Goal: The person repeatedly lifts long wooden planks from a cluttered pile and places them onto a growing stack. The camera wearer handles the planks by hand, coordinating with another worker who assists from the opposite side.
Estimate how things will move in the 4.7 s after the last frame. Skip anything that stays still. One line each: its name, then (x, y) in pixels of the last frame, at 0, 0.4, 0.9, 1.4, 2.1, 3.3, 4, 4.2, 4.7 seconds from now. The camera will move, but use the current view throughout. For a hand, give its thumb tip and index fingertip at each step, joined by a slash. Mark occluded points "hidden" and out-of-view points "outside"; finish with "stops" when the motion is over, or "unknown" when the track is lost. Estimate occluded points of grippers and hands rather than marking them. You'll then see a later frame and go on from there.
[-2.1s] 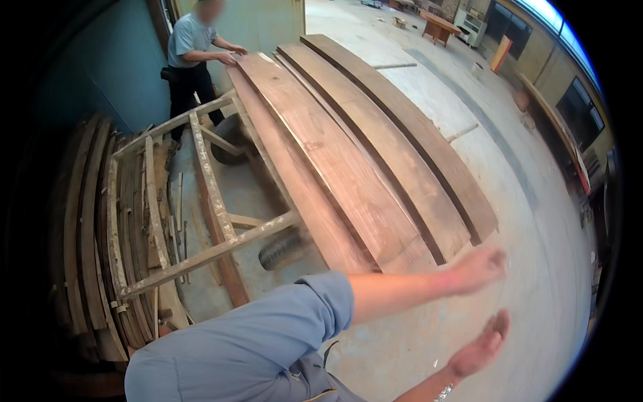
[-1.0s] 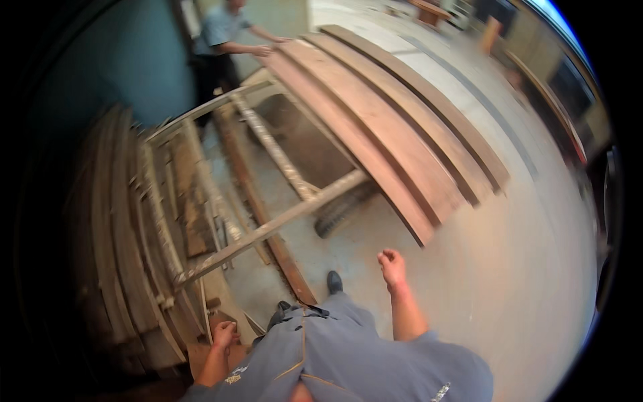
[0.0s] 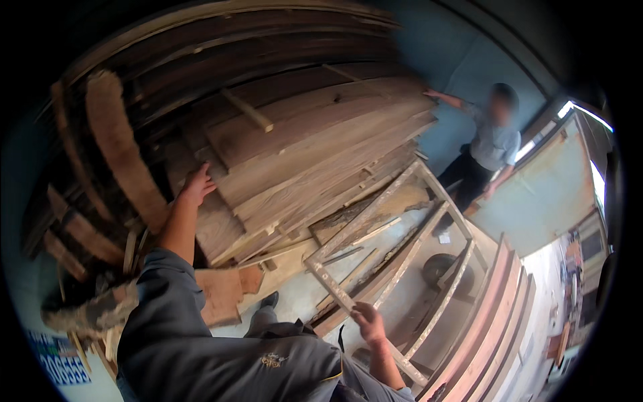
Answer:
pale wooden spacer stick: (247, 110) (247, 110) (247, 110) (247, 108) (178, 233) hidden hidden hidden hidden
reddish plank with dark knot: (311, 123) (324, 111) (315, 113) (294, 110) (294, 110) (294, 110) (322, 114) (340, 125) (422, 265)
left hand: (207, 162)/(207, 168) (215, 145)/(221, 160) (221, 148)/(225, 159) (204, 220)/(206, 220) (196, 268)/(203, 269) (184, 277)/(187, 272) (218, 144)/(219, 156) (226, 165)/(233, 174) (339, 351)/(344, 358)
right hand: (353, 313)/(357, 304) (351, 317)/(357, 312) (348, 294)/(355, 288) (260, 125)/(273, 110) (212, 240)/(219, 253) (239, 241)/(237, 237) (358, 315)/(359, 313) (369, 332)/(368, 329) (365, 366)/(365, 351)

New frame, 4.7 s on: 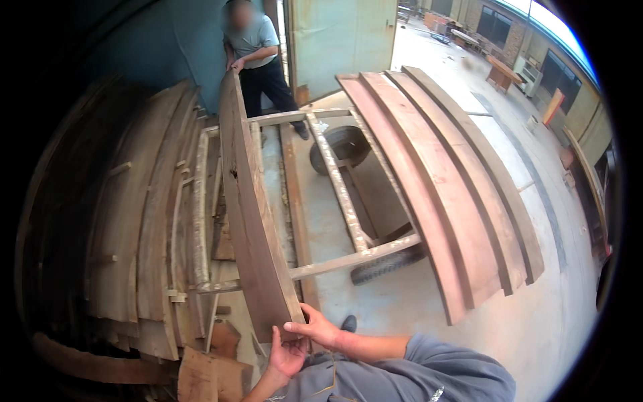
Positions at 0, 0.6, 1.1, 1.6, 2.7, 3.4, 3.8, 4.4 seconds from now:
reddish plank with dark knot: (246, 201) (344, 215) (344, 212) (406, 226) (405, 220) stops
dark plank with pale edge: hidden hidden hidden hidden hidden (88, 219) (80, 216) (115, 195)
left hand: (274, 328)/(291, 325) (369, 343)/(372, 348) (325, 323)/(322, 325) (345, 318)/(343, 320) (158, 324)/(163, 325) (89, 305)/(95, 307) (78, 289)/(80, 295) (124, 278)/(134, 276)
right hand: (289, 323)/(290, 307) (400, 309)/(394, 305) (378, 317)/(370, 316) (436, 330)/(421, 330) (402, 293)/(396, 295) (325, 272)/(341, 265) (342, 279)/(356, 271) (304, 269)/(307, 262)

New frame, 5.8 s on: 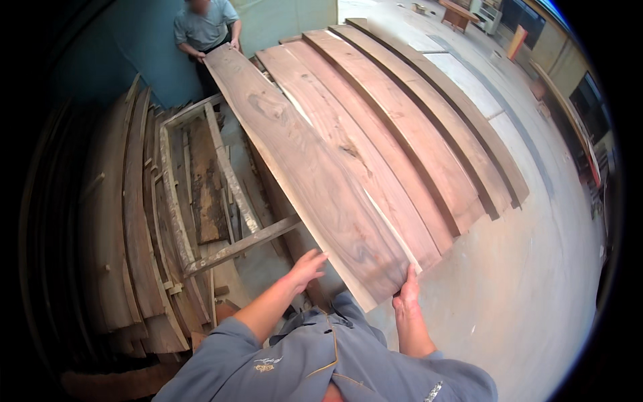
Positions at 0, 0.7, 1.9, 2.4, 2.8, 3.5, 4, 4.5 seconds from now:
dark plank with pale edge: (306, 166) (374, 134) (294, 102) stops
wide light wooden plank: (111, 201) (111, 201) (111, 201) (106, 219) (111, 227) (116, 221) (109, 220) (116, 208)
left hand: (326, 253)/(323, 252) (392, 209)/(386, 215) (357, 232)/(350, 227) (127, 323)/(134, 330) (127, 325)/(137, 319) (152, 312)/(164, 299) (148, 322)/(166, 311) (147, 311)/(160, 314)
right hand: (414, 264)/(403, 264) (450, 234)/(437, 236) (416, 231)/(415, 226) (306, 196)/(309, 190) (204, 268)/(204, 259) (186, 264)/(197, 259) (174, 282)/(192, 286) (172, 291)/(192, 298)

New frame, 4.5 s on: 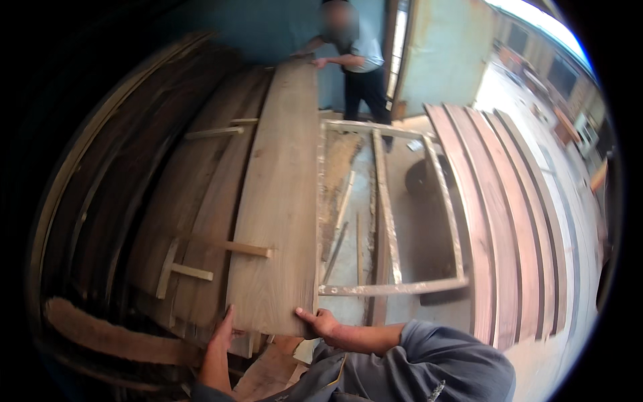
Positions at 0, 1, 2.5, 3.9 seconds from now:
wide light wooden plank: (281, 191) (527, 273) (460, 260) (328, 246)
tan plank with dark streak: (191, 171) (191, 171) (191, 171) (173, 203)
left hand: (233, 308)/(241, 313) (437, 351)/(428, 364) (426, 365)/(410, 367) (142, 279)/(147, 287)
right hand: (299, 310)/(306, 320) (485, 337)/(474, 338) (471, 355)/(469, 353) (279, 274)/(276, 251)

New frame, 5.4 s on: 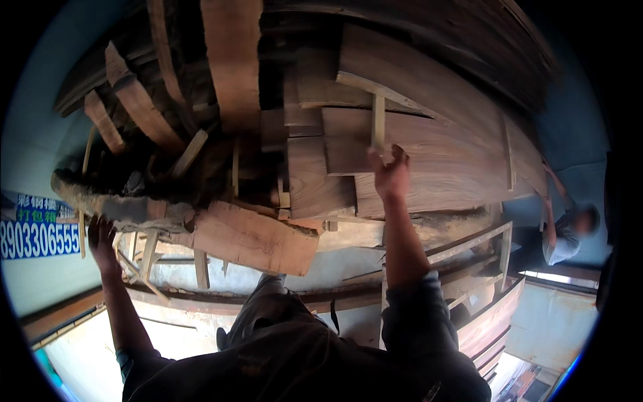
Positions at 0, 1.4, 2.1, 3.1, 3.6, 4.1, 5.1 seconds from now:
tan plank with dark streak: (447, 90) (492, 180) (484, 305) (446, 327) (452, 335) (455, 312) (449, 314)
pale flat spacer stick: (379, 126) (390, 236) (366, 319) hidden hidden hidden hidden
pale square wooden batten: (507, 151) (507, 151) (507, 151) (507, 151) (507, 151) (482, 302) (457, 260)
left hand: (102, 226)/(99, 218) (339, 126)/(328, 129) (356, 273)/(348, 268) (326, 331)/(320, 331) (322, 273)/(314, 259) (335, 297)/(325, 288) (314, 312)/(305, 306)
right hand: (372, 152)/(396, 145) (373, 290)/(387, 287) (346, 334)/(350, 330) (333, 346)/(324, 338) (354, 350)/(357, 350) (466, 319)/(476, 319) (475, 277)/(472, 281)

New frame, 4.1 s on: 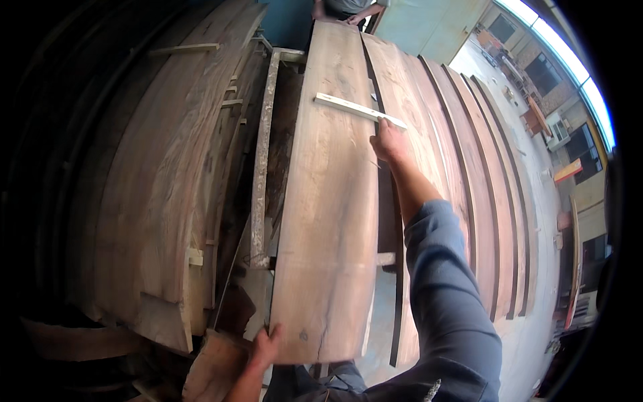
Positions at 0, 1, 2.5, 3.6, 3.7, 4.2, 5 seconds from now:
tan plank with dark streak: (332, 191) (345, 197) (346, 204) (353, 215) (354, 212) (356, 207) (378, 215)
pale square wooden batten: (360, 111) (291, 136) hidden hidden hidden hidden hidden
left hand: (282, 328)/(276, 328) (299, 348)/(296, 349) (282, 341)/(277, 341) (310, 348)/(301, 348) (312, 348)/(301, 347) (309, 346)/(303, 348) (297, 356)/(294, 360)
right hand: (380, 138)/(385, 119) (307, 128)/(318, 129) (357, 348)/(340, 346) (376, 347)/(359, 345) (376, 346)/(360, 344) (371, 344)/(357, 342) (367, 357)/(349, 361)

